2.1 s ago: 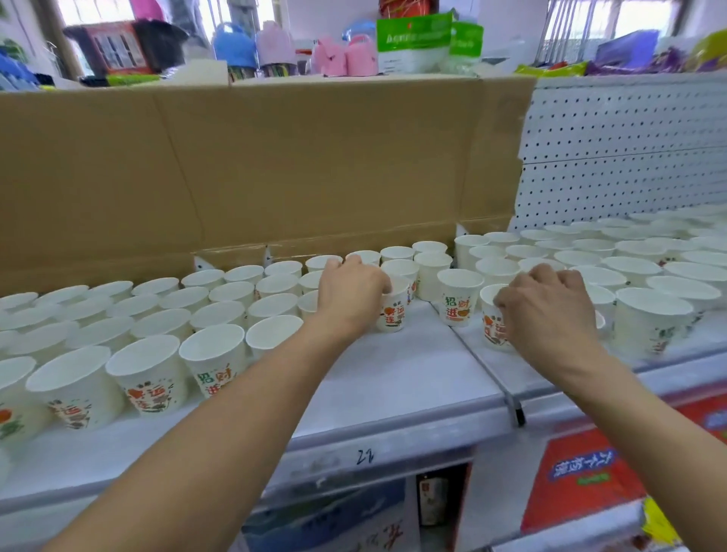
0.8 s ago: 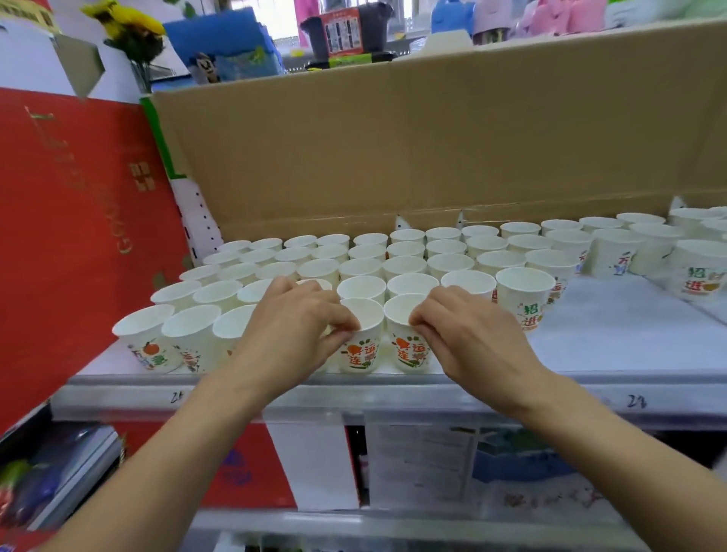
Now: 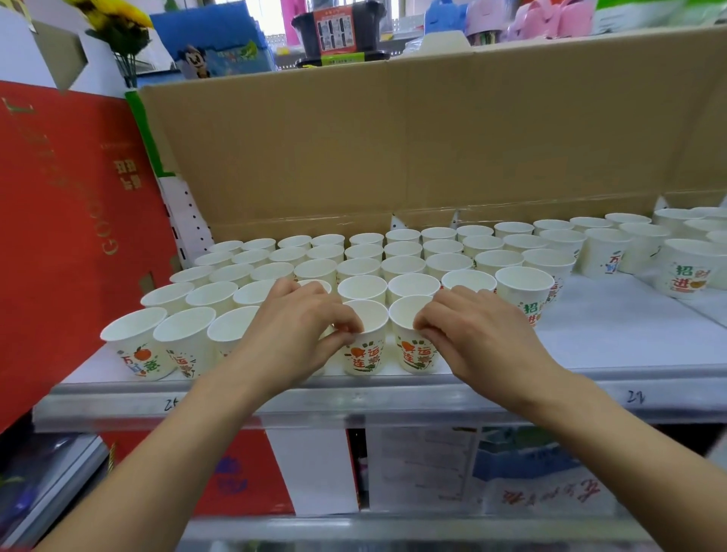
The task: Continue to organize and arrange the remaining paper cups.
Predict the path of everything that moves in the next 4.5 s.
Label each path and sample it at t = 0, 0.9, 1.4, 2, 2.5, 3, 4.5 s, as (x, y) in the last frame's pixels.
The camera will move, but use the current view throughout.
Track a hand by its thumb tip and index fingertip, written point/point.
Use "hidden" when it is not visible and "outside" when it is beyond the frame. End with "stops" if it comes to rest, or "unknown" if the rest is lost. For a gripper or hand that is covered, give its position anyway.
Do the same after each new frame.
white paper cup with orange fruit print: (416, 331) (442, 326) stops
white paper cup with green and red characters: (688, 267) (688, 267) (700, 266) (607, 282) (499, 322) (481, 333) hidden
white paper cup with red and green print: hidden outside outside outside (600, 318) (567, 327) (561, 337)
left hand: (359, 328)/(365, 325) outside (716, 251)/(726, 248) (645, 266)/(648, 259) (543, 308)/(540, 306) (524, 325)/(517, 319) outside
right hand: (422, 334)/(424, 334) outside outside outside/(713, 272) (606, 320)/(589, 322) (585, 323)/(573, 325) outside

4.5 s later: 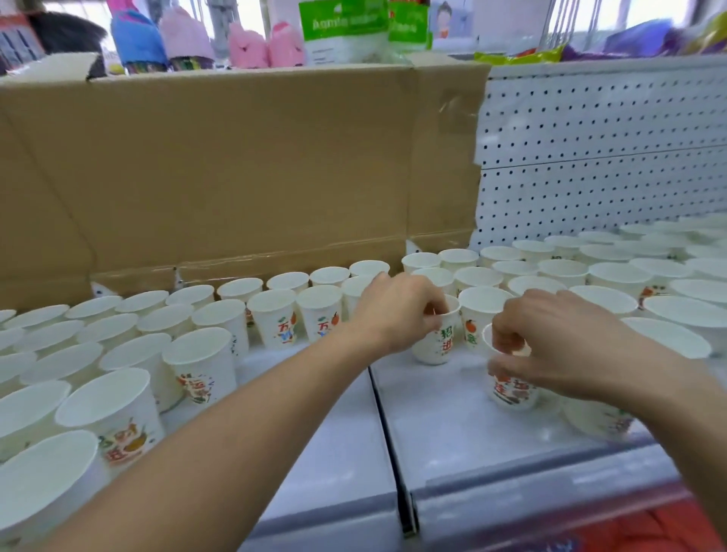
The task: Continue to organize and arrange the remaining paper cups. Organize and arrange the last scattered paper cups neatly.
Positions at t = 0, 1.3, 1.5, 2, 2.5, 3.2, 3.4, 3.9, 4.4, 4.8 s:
white paper cup with green and red characters: (435, 330) (199, 412) (202, 409) (191, 392) stops
white paper cup with orange fruit print: (512, 366) (283, 422) (265, 433) (160, 475) (155, 476) (145, 464) stops
left hand: (440, 313)/(447, 314) (186, 418)/(193, 405) (179, 414)/(186, 407) (144, 393)/(176, 392) (9, 460)/(68, 408) (61, 524)/(139, 403) (68, 527)/(143, 404) (65, 427)/(156, 338) (323, 316)/(314, 307) (319, 308)/(331, 307)
right hand: (477, 354)/(502, 350) (270, 435)/(264, 437) (251, 445)/(245, 450) (107, 518)/(123, 509) (113, 522)/(129, 492) (124, 415)/(167, 421) (107, 421)/(169, 381) (243, 408)/(255, 380) (380, 296)/(360, 287) (379, 296)/(371, 302)

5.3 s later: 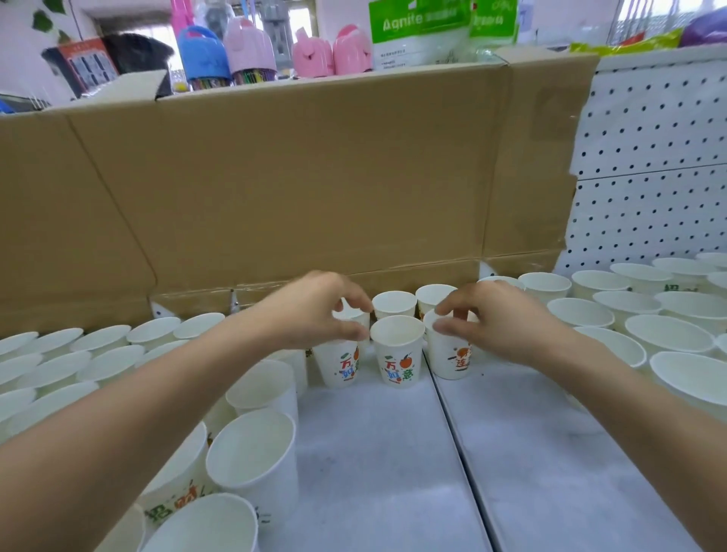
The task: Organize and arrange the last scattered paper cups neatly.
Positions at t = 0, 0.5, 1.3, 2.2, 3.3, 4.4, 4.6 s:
white paper cup with red and blue characters: (338, 353) (339, 352) (342, 354) (351, 365) stops
white paper cup with orange fruit print: (450, 344) (450, 344) (445, 344) (442, 345) (462, 354) stops
white paper cup with orange fruit and blue print: hidden hidden hidden hidden (616, 378) (523, 388) (405, 354)
white paper cup with red print: hidden hidden hidden hidden (703, 410) (665, 431) (513, 388)
left hand: (369, 332)/(374, 311) (337, 344)/(338, 338) (343, 347)/(343, 340) (393, 347)/(393, 327) (668, 386)/(604, 317) (566, 397)/(534, 356) (443, 360)/(404, 331)
right hand: (434, 316)/(432, 314) (439, 295)/(448, 311) (439, 300)/(434, 310) (440, 338)/(445, 341) (664, 391)/(704, 345) (635, 424)/(621, 345) (493, 392)/(489, 314)

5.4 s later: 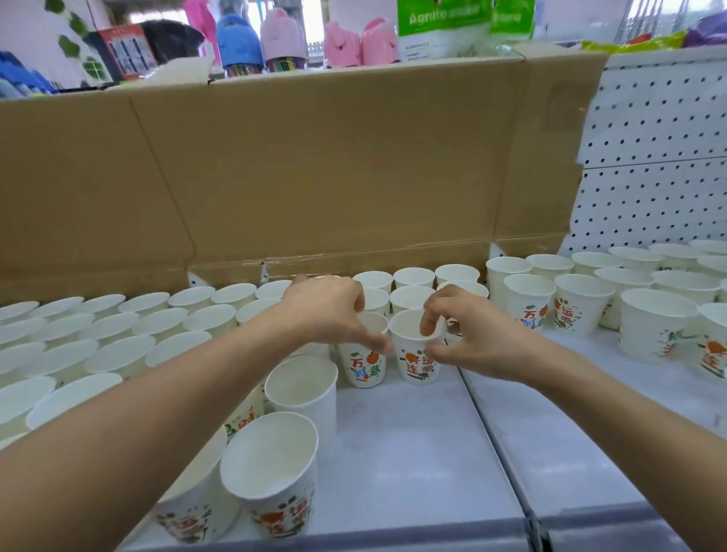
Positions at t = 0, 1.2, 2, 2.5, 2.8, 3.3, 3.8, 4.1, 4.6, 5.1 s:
white paper cup with green and red characters: hidden outside (481, 347) (482, 338) stops
white paper cup with orange fruit and blue print: hidden outside (615, 377) (613, 377) (602, 374) (417, 390) (382, 403) (373, 396) (372, 395) (370, 388)
white paper cup with green and red characters: hidden (662, 317) (662, 317) (662, 317) (657, 324) (534, 390) (467, 407) (445, 393) (436, 385) (438, 383)
left hand: (397, 343)/(360, 308) outside (507, 354)/(492, 301) (617, 359)/(576, 290) (663, 379)/(600, 325) (455, 405)/(434, 326) (431, 408)/(384, 331) (406, 404)/(381, 327) (404, 405)/(387, 342) (588, 415)/(521, 328)
right hand: (425, 350)/(422, 336) outside (594, 374)/(607, 305) (618, 366)/(601, 299) (668, 313)/(661, 288) (551, 381)/(543, 385) (473, 443)/(469, 320) (433, 416)/(451, 314) (427, 411)/(455, 309) (619, 396)/(630, 317)

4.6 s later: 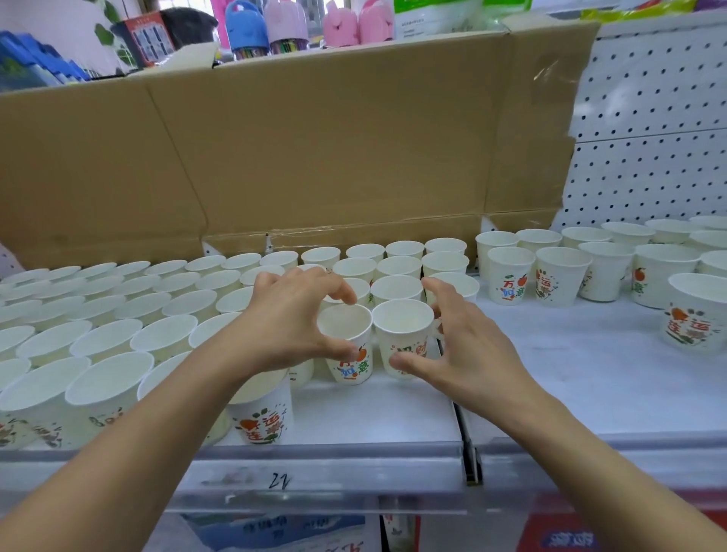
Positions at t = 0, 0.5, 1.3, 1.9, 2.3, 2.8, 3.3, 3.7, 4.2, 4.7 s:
white paper cup with orange fruit print: (261, 406) (261, 406) (261, 406) (261, 406) (261, 406) (261, 406) (261, 406) (247, 401) (254, 403) hidden
white paper cup with orange fruit and blue print: (345, 343) (345, 337) (344, 328) stops
white paper cup with red print: (697, 311) (697, 311) (621, 331) (390, 354) (342, 384) (330, 392) (323, 400) (314, 395) (320, 396) (329, 408)
white paper cup with red and green print: outside outside (700, 329) (490, 339) (476, 337) (476, 338) (476, 330) stops
left hand: (367, 348)/(358, 297) (505, 351)/(465, 282) (663, 326)/(665, 317) (389, 360)/(393, 346) (343, 377)/(348, 360) (337, 385)/(344, 367) (288, 413)/(267, 333) (263, 411)/(265, 391) (259, 401)/(270, 393) (348, 395)/(331, 327)
right hand: (387, 355)/(421, 270) (548, 342)/(570, 275) outside/(720, 325) (522, 331)/(505, 328) (508, 331)/(484, 311) (503, 340)/(488, 302) (421, 374)/(423, 316) (281, 416)/(327, 318) (294, 414)/(335, 318) (376, 422)/(406, 326)

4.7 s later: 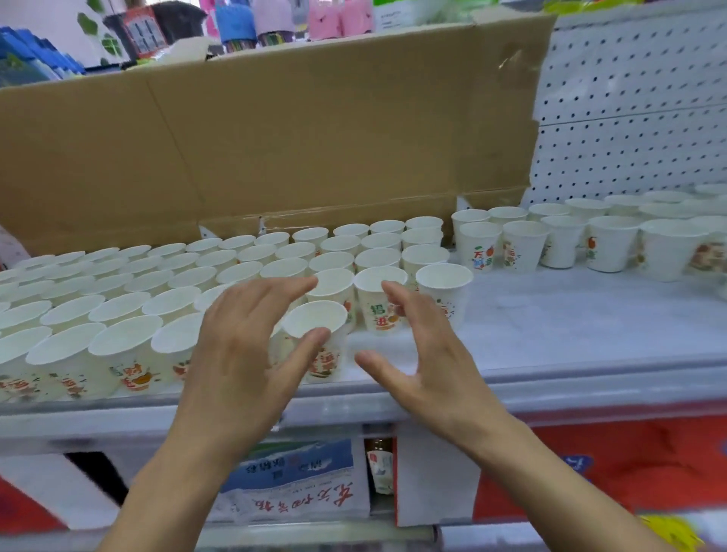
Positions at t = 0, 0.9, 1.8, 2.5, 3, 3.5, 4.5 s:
white paper cup with orange fruit and blue print: hidden outside (452, 322) (425, 331) (417, 333) (397, 336) (402, 329)
white paper cup with orange fruit print: hidden outside (521, 305) (468, 330) (465, 328) (459, 329) (460, 322)
left hand: (331, 328)/(316, 277) outside (433, 316)/(451, 297) (459, 335)/(431, 300) (411, 331)/(414, 314) (393, 330)/(401, 318) (434, 312)/(420, 253)
right hand: (355, 353)/(379, 278) outside (540, 304)/(537, 298) (480, 338)/(479, 334) (474, 339)/(472, 333) (461, 337)/(462, 334) (507, 315)/(496, 286)

